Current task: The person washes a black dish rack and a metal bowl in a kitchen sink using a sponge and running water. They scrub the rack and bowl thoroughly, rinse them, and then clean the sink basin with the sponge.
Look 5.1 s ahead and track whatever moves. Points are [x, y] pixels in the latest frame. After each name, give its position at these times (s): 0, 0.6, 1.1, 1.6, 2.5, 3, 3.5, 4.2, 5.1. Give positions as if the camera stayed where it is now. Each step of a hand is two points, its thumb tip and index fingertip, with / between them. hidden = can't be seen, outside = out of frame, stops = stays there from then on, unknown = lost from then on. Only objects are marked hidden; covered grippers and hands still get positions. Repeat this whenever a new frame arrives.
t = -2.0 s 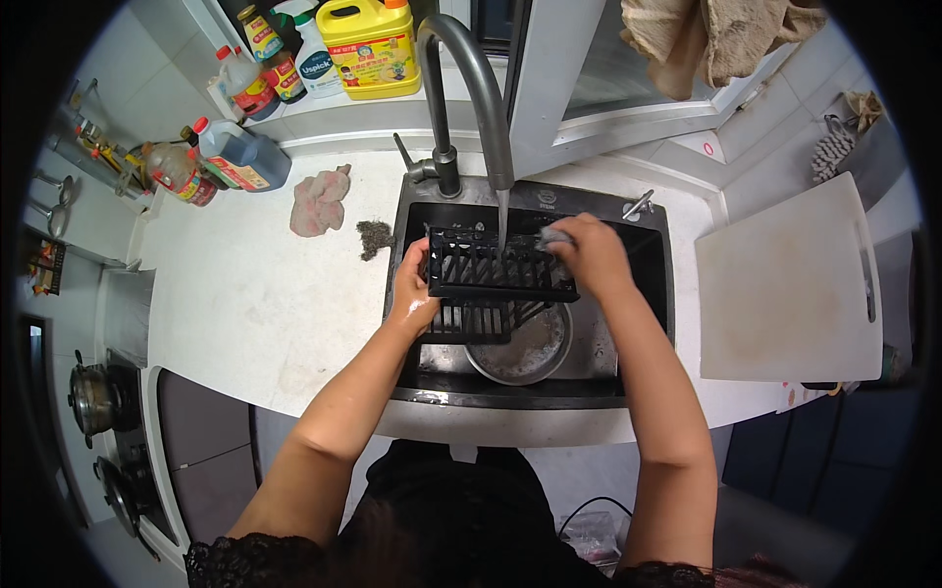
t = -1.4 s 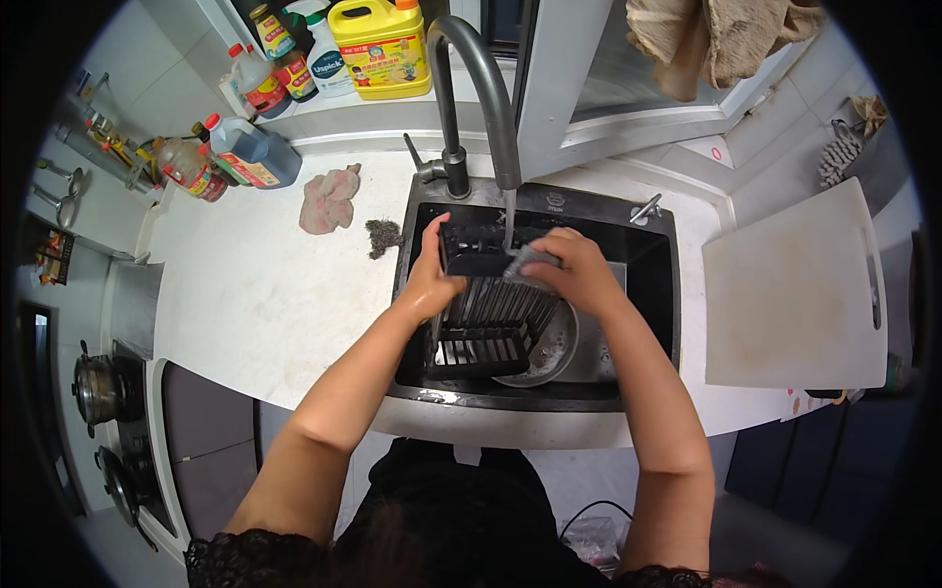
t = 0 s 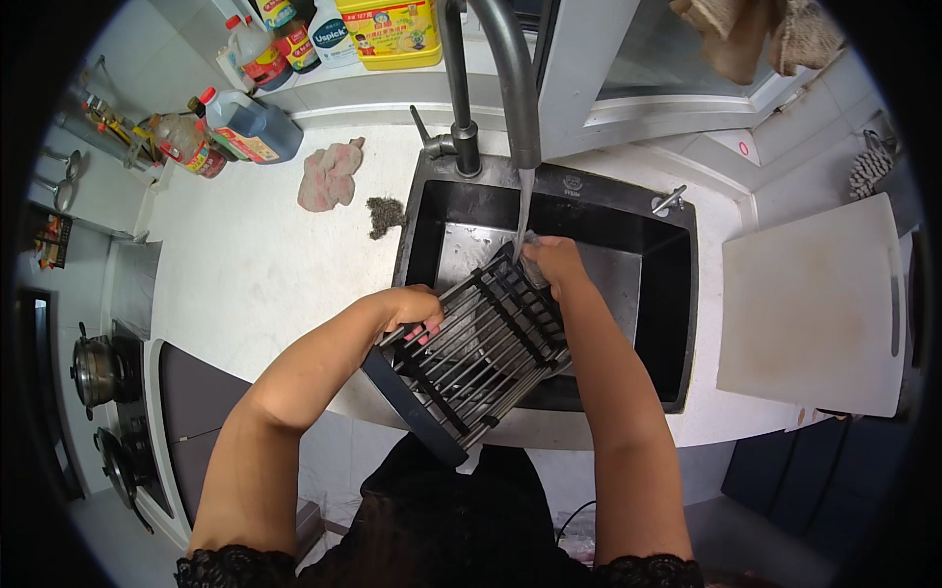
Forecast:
black dish rack with steel rods: [471, 350] [473, 366] [472, 365] [478, 369] [475, 360] [474, 365] [475, 361] [499, 282] [523, 309]
gray sponge cloth: [531, 257] [514, 265] [518, 268] [525, 269] [522, 271] [520, 272] [512, 273] [546, 300] [519, 256]
left hand: [427, 328]/[439, 324] [439, 336]/[445, 339] [440, 340]/[446, 341] [437, 348]/[448, 346] [432, 342]/[444, 339] [431, 347]/[440, 344] [435, 341]/[449, 334] [458, 284]/[460, 247] [474, 330]/[476, 275]
right hand: [518, 246]/[519, 246] [511, 253]/[524, 255] [512, 264]/[526, 263] [519, 263]/[534, 278] [514, 265]/[535, 269] [508, 268]/[524, 274] [504, 283]/[526, 266] [547, 313]/[551, 292] [519, 262]/[516, 256]

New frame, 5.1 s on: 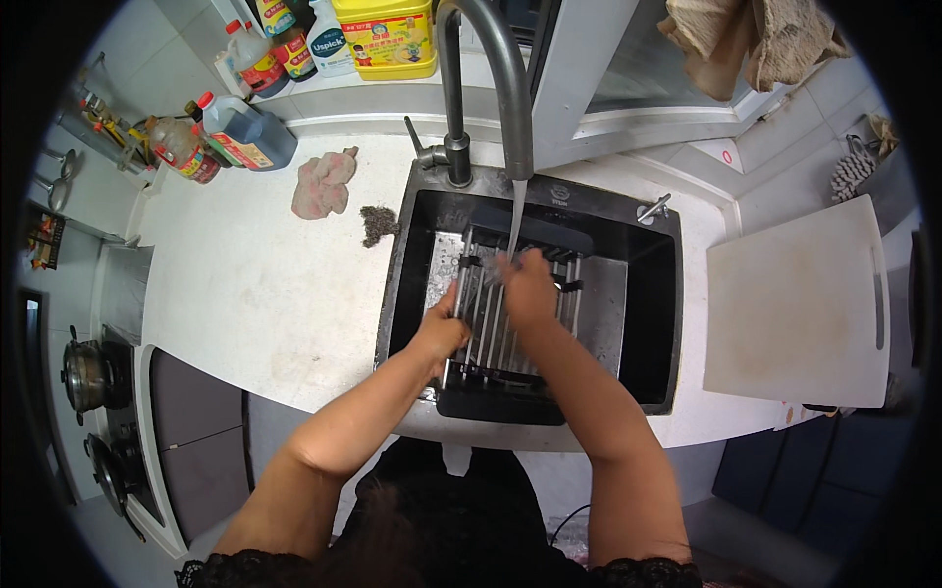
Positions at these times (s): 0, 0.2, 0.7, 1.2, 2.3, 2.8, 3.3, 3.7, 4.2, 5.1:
black dish rack with steel rods: [512, 316] [504, 303] [524, 318] [517, 320] [533, 332] [521, 324] [516, 325] [512, 332] [491, 275] [510, 259]
gray sponge cloth: [508, 265] [476, 311] [497, 259] [529, 263] [503, 260] [529, 266] [525, 265] [537, 275] [479, 316] [519, 321]
left hand: [465, 336]/[466, 283] [462, 328]/[453, 273] [478, 329]/[472, 274] [479, 341]/[468, 287] [485, 353]/[472, 298] [482, 349]/[462, 294] [474, 350]/[457, 294] [468, 356]/[453, 303] [449, 312]/[428, 254] [466, 292]/[449, 248]
right hand: [508, 270]/[505, 265] [487, 305]/[480, 300] [493, 272]/[495, 267] [535, 273]/[534, 263] [491, 278]/[492, 261] [537, 267]/[541, 255] [531, 273]/[530, 263] [538, 280]/[544, 269] [496, 322]/[487, 315] [530, 346]/[525, 339]

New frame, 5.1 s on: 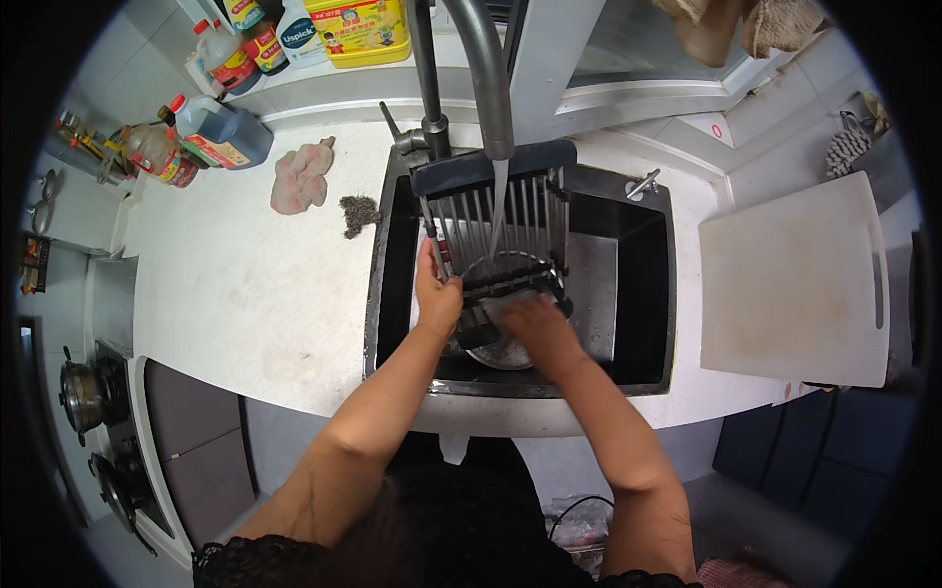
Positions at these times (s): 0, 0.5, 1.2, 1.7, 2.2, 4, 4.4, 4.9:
black dish rack with steel rods: [496, 243] [499, 242] [549, 294] [462, 239] [519, 262] [534, 285] [544, 293] [532, 288]
gray sponge cloth: [509, 306] [519, 313] [596, 296] [515, 293] [551, 274] [612, 315] [628, 314] [589, 321]
left hand: [453, 279]/[433, 235] [468, 283]/[462, 246] [513, 265]/[496, 282] [464, 224]/[483, 225] [432, 234]/[455, 248] [401, 123]/[388, 112] [433, 147]/[410, 137] [451, 325]/[465, 315]
right hand: [522, 331]/[516, 324] [528, 350]/[520, 341] [554, 306]/[612, 268] [516, 313]/[526, 245] [557, 323]/[545, 286] [603, 300]/[602, 296] [613, 303]/[615, 292] [609, 282]/[591, 280]

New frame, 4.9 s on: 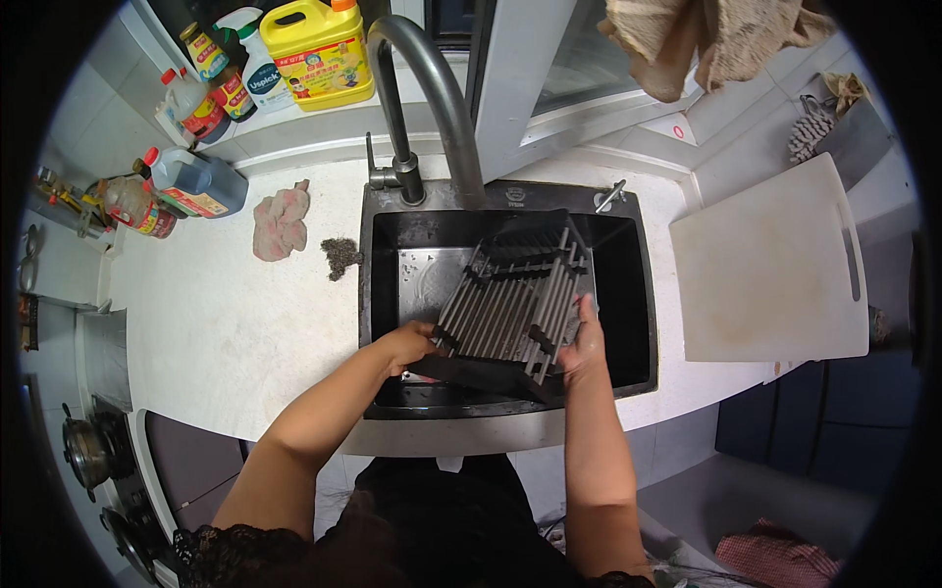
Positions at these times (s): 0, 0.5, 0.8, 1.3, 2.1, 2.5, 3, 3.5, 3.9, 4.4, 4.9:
black dish rack with steel rods: [512, 309] [463, 307] [465, 311] [498, 309] [501, 296] [508, 289] [504, 306] [493, 322] [531, 320] [569, 313] [606, 303]
gray sponge cloth: [570, 332] [562, 322] [560, 321] [593, 263] [620, 310] [629, 325] [616, 338] [606, 308] [613, 247] [637, 260] [639, 318]
left hand: [439, 353]/[451, 341] [400, 362]/[409, 346] [404, 367]/[411, 349] [430, 358]/[430, 334] [403, 318]/[388, 304] [392, 298]/[379, 278] [393, 312]/[382, 297] [394, 324]/[377, 319] [476, 384]/[467, 385] [546, 395]/[542, 399] [616, 375]/[614, 380]
right hand: [585, 293]/[567, 293] [587, 287]/[572, 305] [580, 290]/[572, 302] [572, 260]/[581, 238] [603, 307]/[622, 312] [615, 318]/[630, 320] [602, 331]/[616, 332] [600, 319]/[617, 311] [610, 261]/[619, 246] [623, 261]/[635, 251] [637, 327]/[641, 310]

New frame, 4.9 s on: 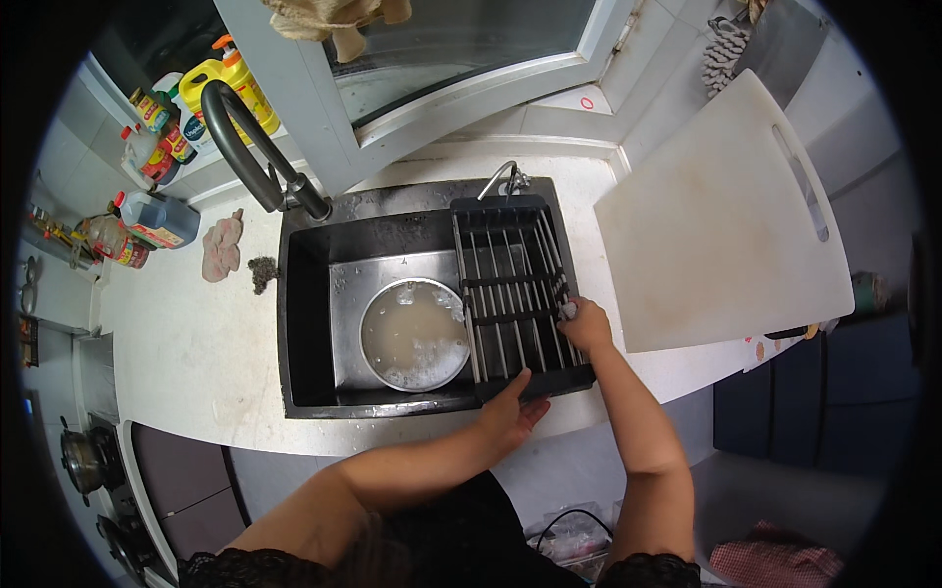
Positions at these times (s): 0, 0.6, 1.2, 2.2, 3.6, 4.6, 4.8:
gray sponge cloth: [568, 310] [565, 298] [551, 326] [544, 389] [501, 360] [500, 388] [477, 364]
round metal bowl: [417, 335] [417, 335] [417, 335] [417, 335] [420, 335] [399, 333] [386, 331]
left hand: [528, 373]/[531, 379] [490, 391]/[493, 370] [474, 347]/[462, 311] [476, 304]/[469, 265] [375, 343]/[357, 332] [352, 342]/[356, 337] [336, 345]/[340, 339]
right hand: [566, 320]/[571, 302] [561, 306]/[565, 298] [554, 333]/[557, 331] [547, 391]/[540, 374] [495, 367]/[503, 345] [487, 385]/[504, 372] [460, 357]/[468, 353]

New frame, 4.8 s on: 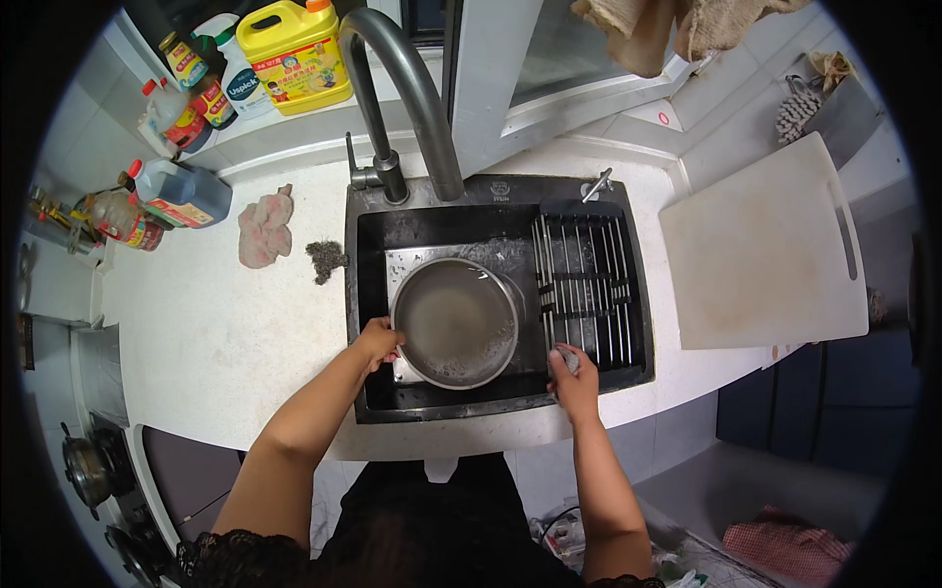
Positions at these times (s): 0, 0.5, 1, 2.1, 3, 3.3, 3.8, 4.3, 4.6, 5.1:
black dish rack with steel rods: [587, 294] [587, 294] [587, 294] [587, 294] [586, 290] [598, 287] [630, 351] [682, 273] [687, 269] [694, 273]
gray sponge cloth: [568, 360] [541, 375] [544, 374] [564, 371] [555, 360] [606, 358] [702, 423] [733, 339] [736, 328] [754, 331]
round metal bowl: [453, 323] [434, 319] [428, 323] [446, 281] [459, 306] [468, 306] [501, 314] stops
left hand: [404, 339]/[406, 332] [372, 348]/[378, 339] [376, 331]/[383, 313] [383, 312]/[399, 268] [479, 339]/[444, 313] [453, 327]/[425, 308] [442, 331]/[412, 309] [456, 336]/[427, 314] [458, 342]/[429, 320] [461, 346]/[435, 325]
right hand: [554, 354]/[556, 349] [561, 341]/[541, 351] [564, 343]/[543, 352] [575, 338]/[561, 349] [556, 360]/[562, 357] [607, 370]/[617, 366] [703, 428]/[703, 412] [729, 341]/[728, 330] [734, 331]/[741, 325] [747, 328]/[761, 319]

